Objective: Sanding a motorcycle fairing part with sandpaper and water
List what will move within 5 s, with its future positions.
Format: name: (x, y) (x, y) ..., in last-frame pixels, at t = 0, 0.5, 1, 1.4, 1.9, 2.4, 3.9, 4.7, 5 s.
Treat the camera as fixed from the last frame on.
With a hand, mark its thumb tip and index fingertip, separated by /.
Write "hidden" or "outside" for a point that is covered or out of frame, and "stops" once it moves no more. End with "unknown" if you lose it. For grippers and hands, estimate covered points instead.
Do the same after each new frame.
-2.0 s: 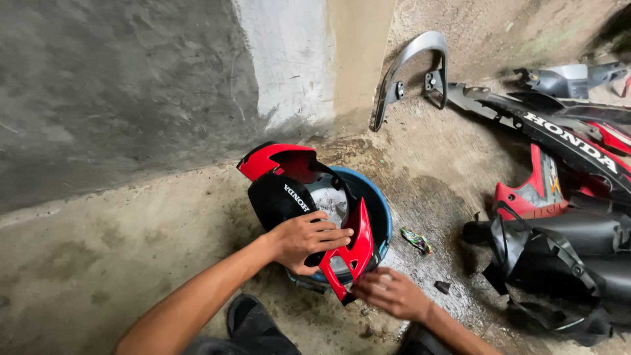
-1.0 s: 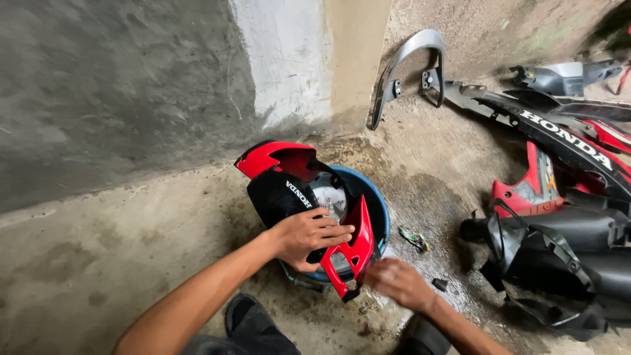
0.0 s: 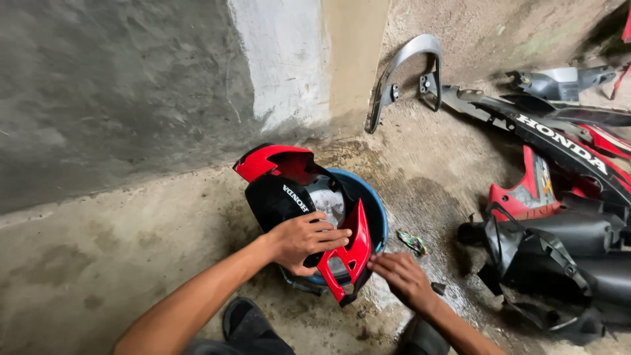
right hand: (383, 278)/(370, 265) (375, 278)/(370, 273) (372, 296)/(357, 290) (375, 295)/(377, 272) (372, 304)/(355, 297) (371, 288)/(357, 295) (379, 274)/(375, 263) (383, 274)/(372, 262) (370, 290)/(357, 295)

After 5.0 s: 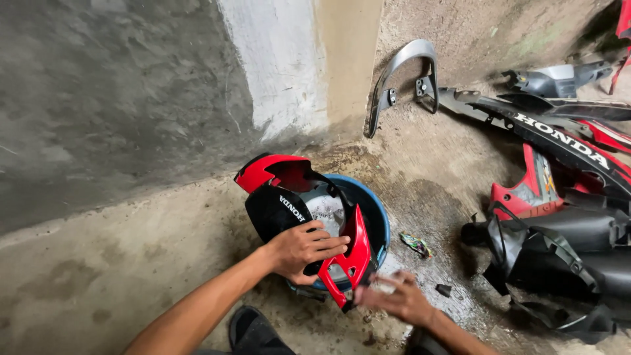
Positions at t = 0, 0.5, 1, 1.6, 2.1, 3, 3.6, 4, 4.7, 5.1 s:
right hand: (370, 296)/(357, 300) (381, 288)/(366, 291) (378, 279)/(370, 272) (383, 279)/(376, 270) (378, 281)/(370, 276) (380, 276)/(373, 268) (374, 302)/(357, 298) (377, 288)/(365, 282) (386, 271)/(376, 262) (387, 272)/(373, 265)

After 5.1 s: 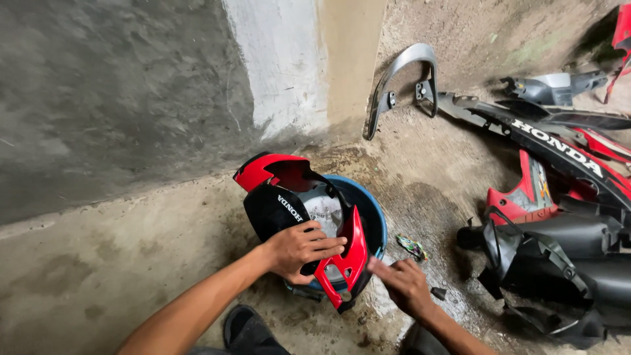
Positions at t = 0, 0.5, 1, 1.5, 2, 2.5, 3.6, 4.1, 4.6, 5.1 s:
left hand: (315, 275)/(344, 249) (315, 274)/(344, 248) (316, 275)/(345, 249) (315, 276)/(343, 249) (313, 275)/(341, 250) (304, 283)/(323, 260) (300, 272)/(312, 254) (314, 273)/(306, 258) (298, 264)/(305, 262) (307, 266)/(302, 258)
right hand: (385, 271)/(371, 265) (383, 268)/(374, 260) (378, 275)/(371, 266) (379, 272)/(368, 265) (372, 280)/(364, 270) (366, 288)/(354, 282) (349, 242)/(349, 243) (334, 243)/(332, 222) (314, 232)/(323, 210) (312, 226)/(322, 203)

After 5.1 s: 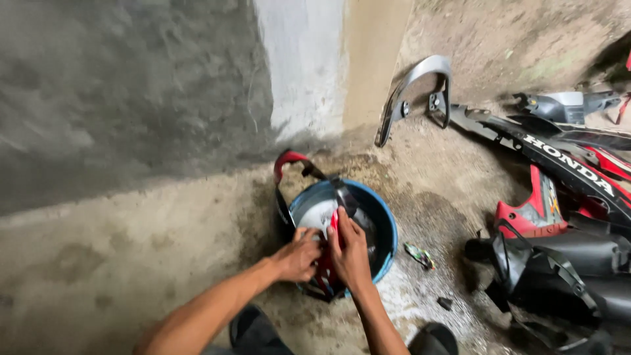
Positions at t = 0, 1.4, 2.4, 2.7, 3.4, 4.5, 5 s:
red and black Honda fairing: (317, 227) (319, 226) (299, 224) (304, 211) (347, 241) stops
left hand: (320, 269)/(315, 262) (329, 273)/(335, 237) (303, 236)/(324, 208) (316, 222)/(328, 206) (350, 288)/(365, 263) (368, 286)/(366, 255) (368, 288)/(367, 256)
right hand: (329, 230)/(341, 208) (337, 244)/(342, 221) (345, 245)/(350, 229) (345, 241)/(354, 221) (380, 301)/(388, 286) (371, 290)/(382, 263) (370, 316)/(383, 288)

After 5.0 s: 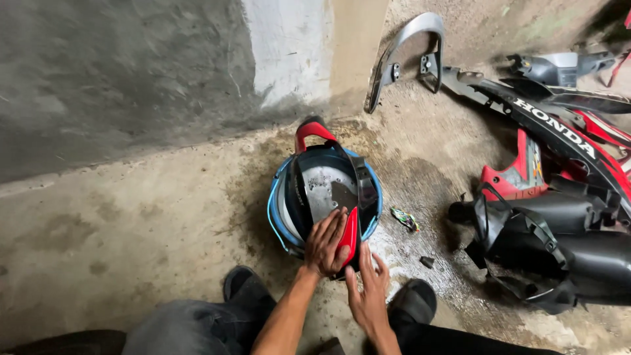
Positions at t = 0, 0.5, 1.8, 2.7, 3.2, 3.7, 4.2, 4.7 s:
left hand: (346, 247)/(346, 216) (347, 246)/(346, 216) (344, 246)/(346, 223) (333, 219)/(307, 183) (334, 230)/(323, 197) (334, 230)/(330, 201) stops
right hand: (348, 272)/(361, 246) (348, 268)/(361, 243) (348, 243)/(358, 220) (345, 263)/(360, 239) (343, 259)/(359, 234) (347, 265)/(362, 240) (343, 264)/(361, 237) (342, 255)/(359, 230)

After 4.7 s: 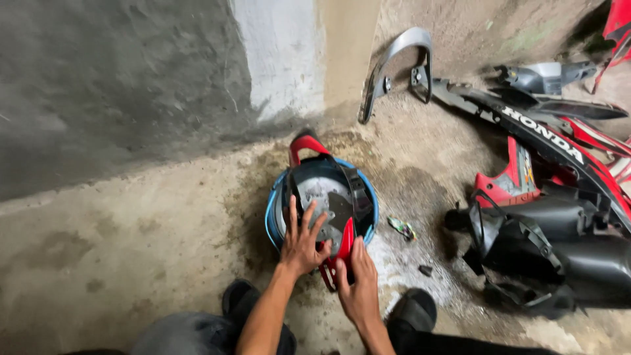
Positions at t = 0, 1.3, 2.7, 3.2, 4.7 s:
left hand: (331, 241)/(326, 215) (330, 241)/(325, 218) (333, 242)/(324, 219) (351, 199)/(348, 183) (347, 221)/(329, 223)
right hand: (339, 264)/(355, 238) (343, 273)/(360, 250) (336, 282)/(362, 259) (333, 268)/(363, 244) (380, 261)/(374, 223)

